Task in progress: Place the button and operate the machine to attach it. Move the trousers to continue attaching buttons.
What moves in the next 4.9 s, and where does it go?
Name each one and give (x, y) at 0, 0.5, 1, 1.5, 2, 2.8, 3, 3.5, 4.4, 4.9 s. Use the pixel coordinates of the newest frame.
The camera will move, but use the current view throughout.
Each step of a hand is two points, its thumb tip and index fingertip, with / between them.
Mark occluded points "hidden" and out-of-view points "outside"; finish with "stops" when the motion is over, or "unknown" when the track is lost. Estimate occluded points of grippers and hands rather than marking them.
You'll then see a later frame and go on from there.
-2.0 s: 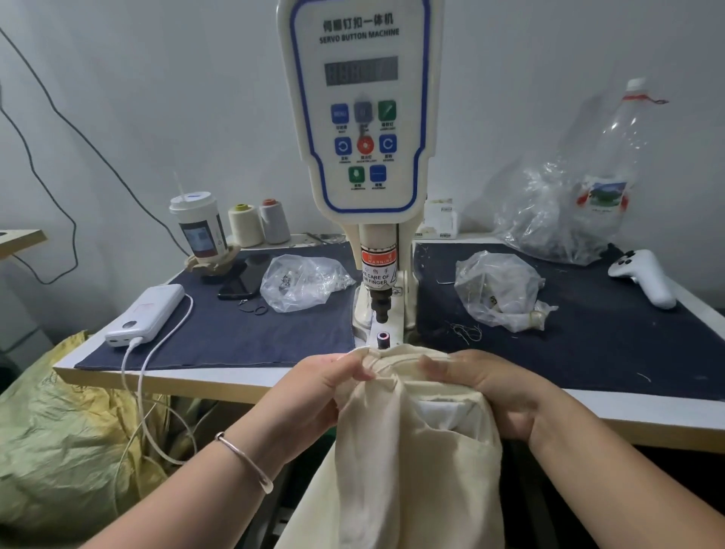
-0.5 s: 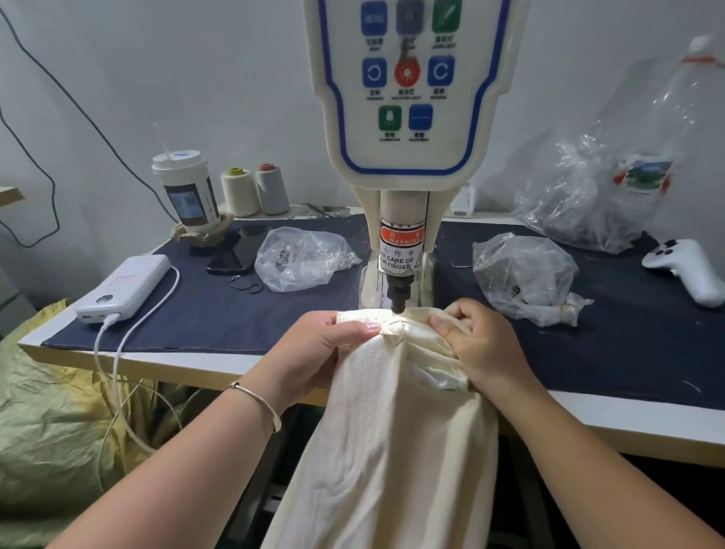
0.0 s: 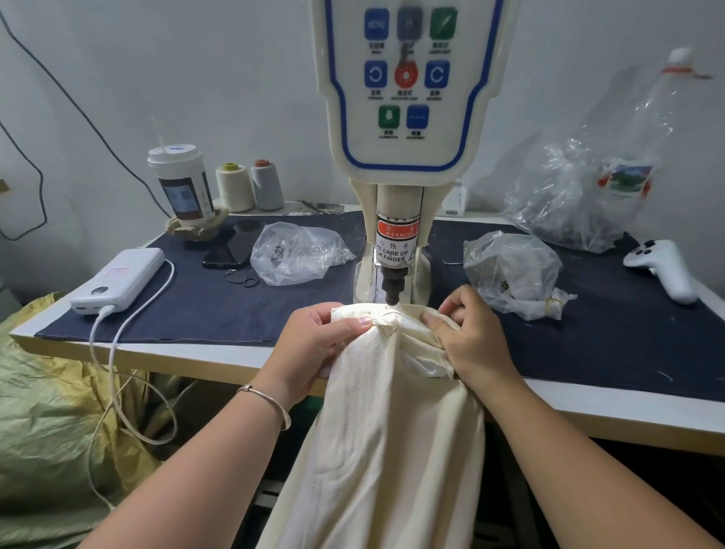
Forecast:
cream trousers: (387, 421) (387, 421) (390, 418) (388, 420) (391, 417) (394, 492) (430, 541) (420, 540) (459, 512) (414, 470)
left hand: (372, 324)/(363, 336) (372, 324)/(374, 323) (373, 321)/(374, 317) (374, 326)/(374, 322) (375, 320)/(369, 320) (321, 365)/(317, 384) (428, 419)/(422, 376) (414, 384)/(432, 387) (360, 465)/(384, 461) (383, 403)/(392, 404)
right hand: (422, 311)/(443, 315) (425, 311)/(445, 318) (429, 313)/(449, 322) (430, 315)/(448, 323) (440, 298)/(456, 307) (405, 342)/(437, 353) (401, 346)/(440, 353) outside/(463, 524) (494, 378)/(474, 374) (430, 339)/(405, 343)

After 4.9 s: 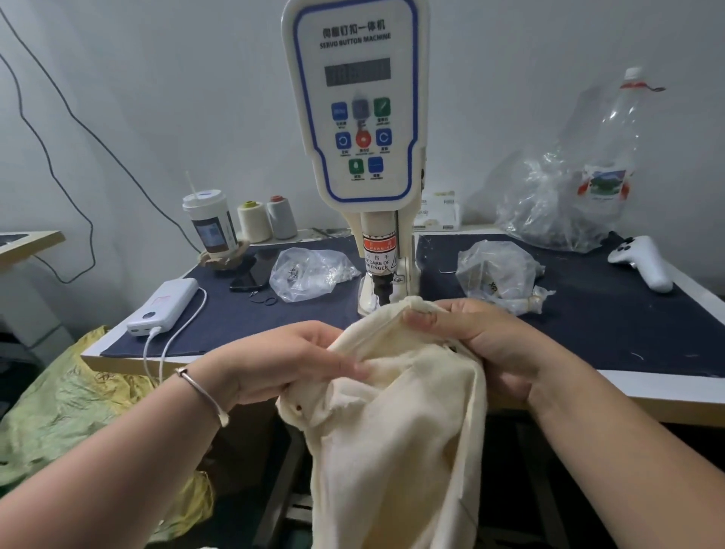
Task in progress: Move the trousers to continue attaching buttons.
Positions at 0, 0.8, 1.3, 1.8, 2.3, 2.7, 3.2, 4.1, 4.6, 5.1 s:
cream trousers: (397, 424) (411, 440) (342, 413) (308, 398) (322, 384) (310, 388) (311, 389) (312, 400) (313, 406) (313, 411)
small metal button cap: hidden hidden hidden hidden hidden hidden hidden hidden (419, 297) (386, 306)
left hand: (370, 375)/(380, 377) (401, 439)/(387, 426) (318, 350)/(333, 350) (318, 328)/(306, 343) (329, 336)/(309, 345) (332, 329)/(315, 342) (325, 335)/(314, 336) stops
right hand: (402, 323)/(388, 331) (417, 304)/(401, 327) (467, 318)/(469, 318) (489, 292)/(497, 291) (492, 290)/(485, 293) (482, 291)/(490, 298) (478, 297)/(484, 299) (491, 289)/(498, 292) (416, 297)/(417, 306) (384, 306)/(381, 308)

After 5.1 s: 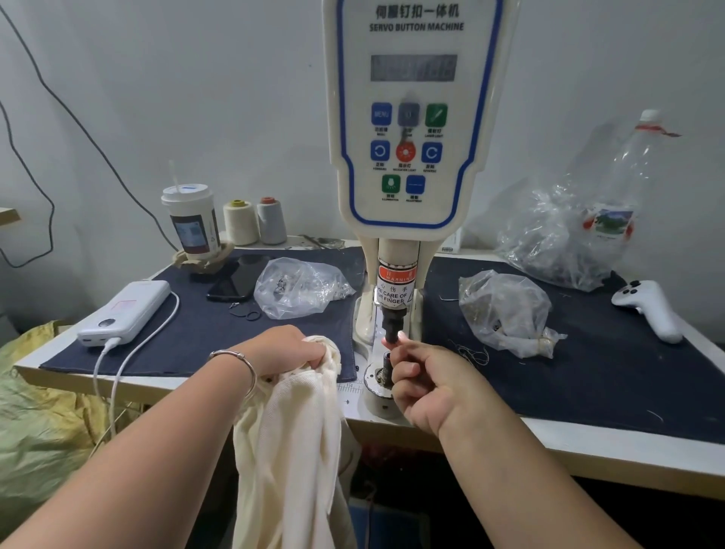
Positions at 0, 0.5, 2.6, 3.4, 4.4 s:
cream trousers: (294, 453) (293, 454) (316, 429) (312, 431) (303, 451)
left hand: (318, 361)/(301, 363) (319, 362)/(302, 364) (321, 352)/(326, 353) (332, 348)/(337, 351) (323, 363)/(295, 380)
right hand: (389, 340)/(386, 342) (400, 340)/(391, 340) (289, 281)/(291, 281) (291, 285)/(293, 286) (312, 327)/(307, 328)

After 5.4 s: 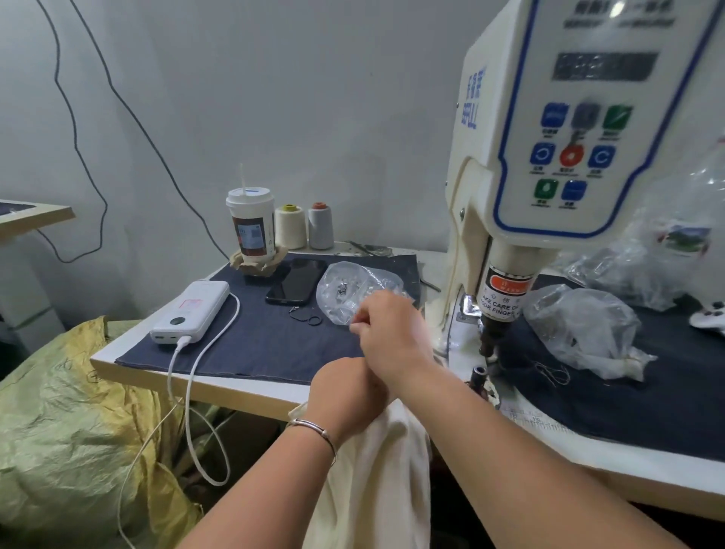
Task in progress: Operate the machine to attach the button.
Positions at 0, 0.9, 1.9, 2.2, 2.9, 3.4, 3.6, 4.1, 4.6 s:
cream trousers: (374, 481) (374, 471) (419, 515) outside outside outside (524, 528) (454, 468) (460, 458)
left hand: (375, 374)/(366, 389) (392, 374)/(369, 385) (424, 421)/(421, 440) (545, 489)/(549, 497) outside/(580, 531) (544, 534)/(572, 514) (515, 447)/(488, 446) (462, 352)/(463, 377) (470, 382)/(455, 383)
right hand: (365, 321)/(360, 325) (478, 361)/(484, 363) (527, 436)/(524, 423) outside/(498, 377) outside/(636, 546) (614, 499)/(561, 460) (549, 422)/(498, 423) (488, 357)/(481, 362) (480, 345)/(481, 359)

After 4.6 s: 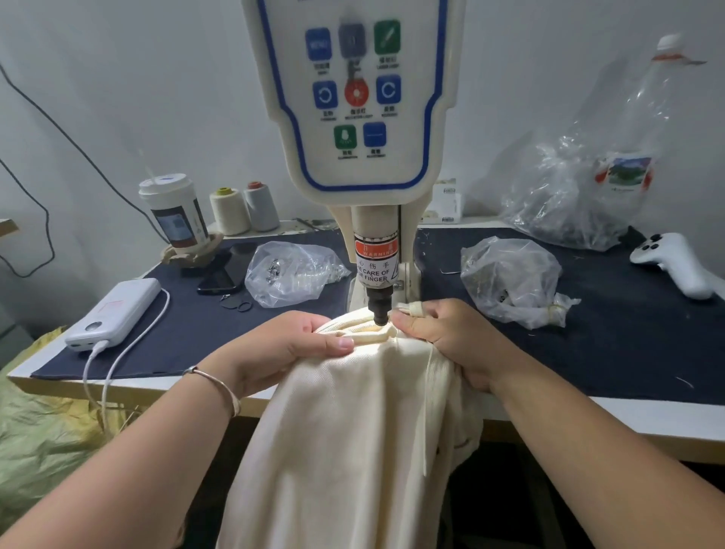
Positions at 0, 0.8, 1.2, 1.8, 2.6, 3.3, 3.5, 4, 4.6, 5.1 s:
left hand: (360, 355)/(354, 357) (355, 333)/(344, 349) (335, 371)/(343, 348) (348, 377)/(352, 372) (343, 366)/(353, 355) (346, 341)/(355, 342) (341, 335)/(351, 339) (341, 352)/(353, 349) (344, 354)/(353, 352) (346, 355)/(351, 355)
right hand: (385, 314)/(386, 328) (395, 337)/(374, 342) (399, 330)/(380, 334) (391, 332)/(374, 339) (406, 327)/(387, 330) (408, 336)/(400, 342) (404, 329)/(387, 330) (407, 330)/(414, 347) (411, 327)/(401, 341) (411, 331)/(413, 350)

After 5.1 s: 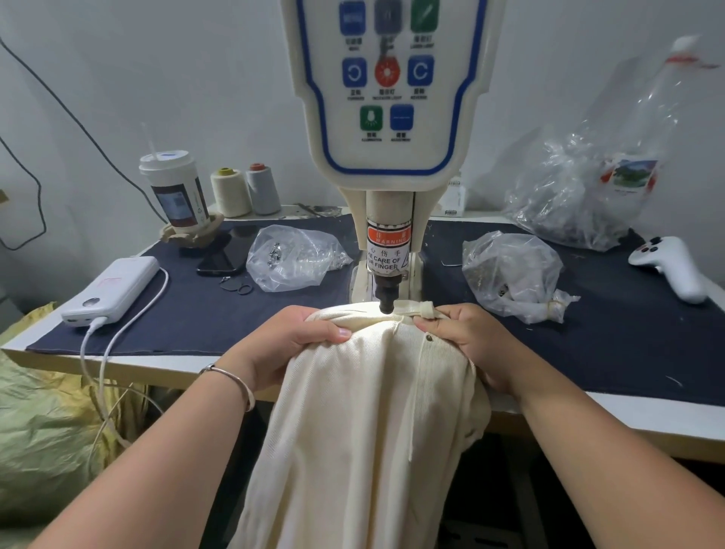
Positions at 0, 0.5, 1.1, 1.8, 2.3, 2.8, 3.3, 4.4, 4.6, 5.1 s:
cream trousers: (362, 424) (361, 419) (364, 422) outside outside outside outside outside outside (379, 529)
small metal button cap: hidden hidden (388, 326) (455, 467) hidden hidden hidden hidden hidden hidden
left hand: (348, 341)/(351, 341) (345, 342)/(347, 342) (347, 340)/(363, 334) (353, 454)/(365, 466) outside outside/(546, 544) outside/(536, 500) outside/(531, 538) outside (298, 411)/(366, 386)
right hand: (413, 320)/(413, 339) (413, 319)/(408, 335) (416, 314)/(409, 332) (517, 433)/(442, 411) outside/(522, 513) outside outside outside/(557, 548) outside (469, 403)/(484, 417)

